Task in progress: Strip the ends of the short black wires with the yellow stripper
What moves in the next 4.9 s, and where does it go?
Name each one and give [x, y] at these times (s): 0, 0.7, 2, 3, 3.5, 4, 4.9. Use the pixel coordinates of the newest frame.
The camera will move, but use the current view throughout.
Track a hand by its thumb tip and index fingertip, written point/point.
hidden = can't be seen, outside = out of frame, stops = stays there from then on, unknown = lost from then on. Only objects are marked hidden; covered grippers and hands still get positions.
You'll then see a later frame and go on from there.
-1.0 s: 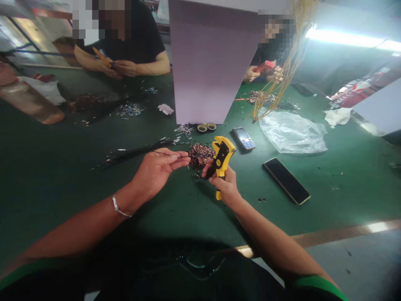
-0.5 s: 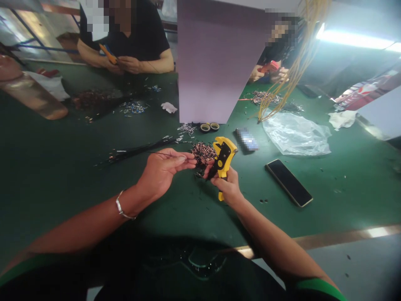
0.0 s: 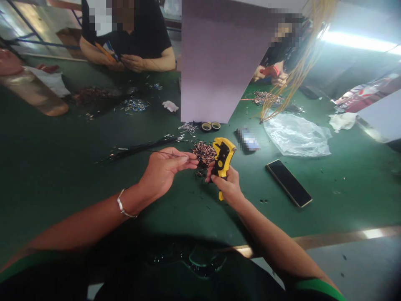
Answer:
yellow and black wire stripper: [221, 162] [219, 163] [218, 163] [215, 166] [213, 168] [210, 168] [207, 168]
short black wire: [179, 156] [180, 157] [175, 139] stops
left hand: [192, 158]/[188, 159] [192, 159]/[188, 160] [173, 137]/[172, 139] [176, 142]/[175, 142] [175, 141]/[173, 141] [176, 138]/[177, 140] [175, 137]/[173, 139]
right hand: [210, 176]/[211, 166] [208, 174]/[210, 170] [211, 182]/[207, 170] [210, 186]/[204, 174] [206, 186]/[204, 178] [201, 184]/[202, 178] [202, 184]/[203, 179]

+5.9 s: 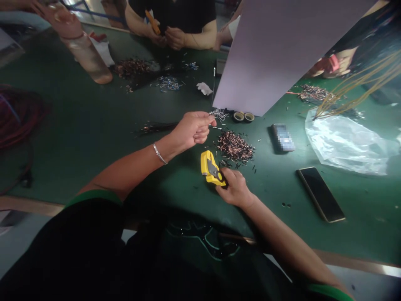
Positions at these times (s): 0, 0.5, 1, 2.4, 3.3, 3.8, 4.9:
yellow and black wire stripper: [214, 172] [226, 168] [236, 161] [255, 155] [271, 154] [274, 151] [247, 158]
short black wire: [211, 110] [214, 107] [212, 109] [210, 116] [215, 133] [218, 144] [220, 135]
left hand: [217, 117]/[213, 125] [217, 119]/[211, 127] [212, 114]/[207, 123] [216, 115]/[218, 125] [222, 131]/[220, 134] [224, 140]/[218, 147] [220, 136]/[222, 142]
right hand: [217, 183]/[214, 177] [220, 187]/[219, 182] [233, 186]/[230, 177] [239, 175]/[237, 159] [252, 169]/[252, 154] [255, 165]/[254, 152] [234, 177]/[232, 161]

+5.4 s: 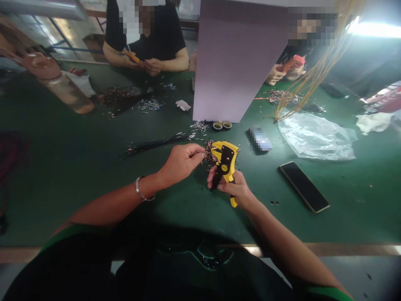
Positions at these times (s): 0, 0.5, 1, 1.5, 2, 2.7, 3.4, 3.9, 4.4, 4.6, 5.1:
yellow and black wire stripper: [226, 167] [227, 167] [226, 173] [224, 175] [223, 177] [222, 172] [209, 177] [208, 176] [200, 188] [200, 190] [221, 172]
short black wire: [204, 153] [201, 150] [195, 150] [192, 153] [190, 154] [185, 146] [188, 142] [184, 145] [180, 146] [177, 146] [178, 142]
left hand: [203, 153]/[205, 157] [199, 151]/[200, 158] [195, 153]/[194, 156] [195, 157]/[189, 159] [195, 159]/[186, 159] [186, 149]/[185, 149] [196, 132]/[189, 139] [191, 133]/[187, 139] [185, 132]/[182, 137] [183, 128]/[181, 132] [182, 126]/[183, 133]
right hand: [217, 188]/[212, 172] [219, 188]/[213, 173] [220, 194]/[212, 179] [217, 197]/[210, 183] [215, 198]/[210, 188] [213, 189]/[214, 183] [210, 196]/[209, 191] [209, 195]/[208, 191] [204, 205]/[202, 202] [206, 205]/[205, 201] [214, 193]/[209, 180]

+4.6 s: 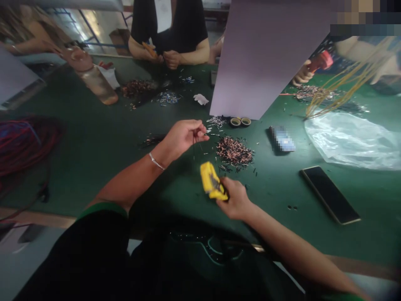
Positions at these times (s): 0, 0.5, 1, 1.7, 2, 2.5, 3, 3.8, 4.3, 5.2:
yellow and black wire stripper: [214, 184] [238, 168] [239, 164] [242, 164] [241, 164] [240, 166] [239, 168] [238, 170] [238, 172] [235, 174]
short black wire: [195, 139] [196, 134] [200, 133] [203, 135] [203, 135] [203, 138] [203, 138] [205, 142] stops
left hand: [202, 121]/[200, 125] [202, 119]/[202, 125] [206, 122]/[204, 123] [205, 125]/[203, 124] [205, 125]/[204, 125] [207, 127]/[206, 127] [206, 128]/[206, 126] [211, 134]/[212, 133] [211, 136]/[212, 134] [212, 129]/[211, 132]
right hand: [219, 200]/[218, 196] [229, 189]/[225, 175] [234, 187]/[225, 172] [235, 186]/[226, 170] [235, 188]/[226, 171] [235, 191]/[223, 173] [233, 192]/[222, 173] [231, 195]/[220, 176] [227, 192]/[221, 179] [221, 188]/[224, 185]

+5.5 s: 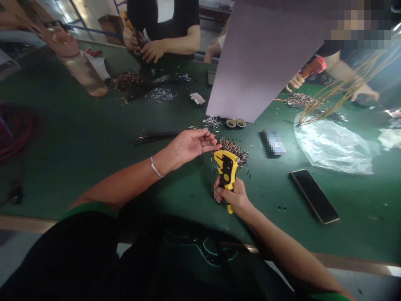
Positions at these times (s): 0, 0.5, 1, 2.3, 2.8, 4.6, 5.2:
yellow and black wire stripper: [227, 175] [223, 176] [217, 177] [237, 165] [249, 161] [236, 152] [227, 142]
short black wire: [203, 144] [204, 148] [203, 146] [207, 135] [212, 141] hidden hidden
left hand: [210, 129]/[207, 131] [213, 134]/[208, 136] [212, 139]/[207, 141] [206, 127]/[204, 132] [217, 140]/[217, 143] [230, 194]/[237, 157] [220, 186]/[232, 157]
right hand: [214, 189]/[217, 186] [212, 192]/[215, 188] [213, 193]/[214, 191] [228, 185]/[223, 171] [238, 181]/[233, 166] [235, 171]/[231, 154] [230, 168]/[226, 169]

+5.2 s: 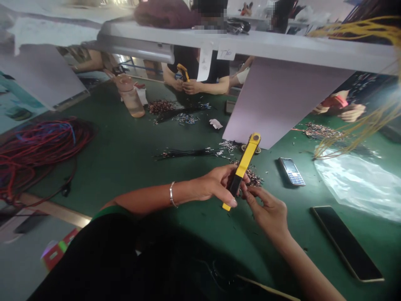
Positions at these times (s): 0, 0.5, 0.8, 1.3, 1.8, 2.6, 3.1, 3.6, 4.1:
yellow and black wire stripper: [243, 167] [233, 161] [227, 165] [222, 174] [221, 178] stops
short black wire: hidden [254, 186] [265, 181] [268, 180] [271, 180] [267, 182] stops
left hand: [235, 207]/[247, 181] [221, 186]/[246, 171] [208, 186]/[234, 175] [205, 198]/[228, 191] [201, 198]/[225, 195] [205, 201]/[226, 199] stops
right hand: [244, 192]/[241, 192] [255, 188]/[251, 189] [266, 185]/[262, 183] [269, 187]/[262, 184] [267, 189]/[259, 185] [264, 191]/[253, 186] stops

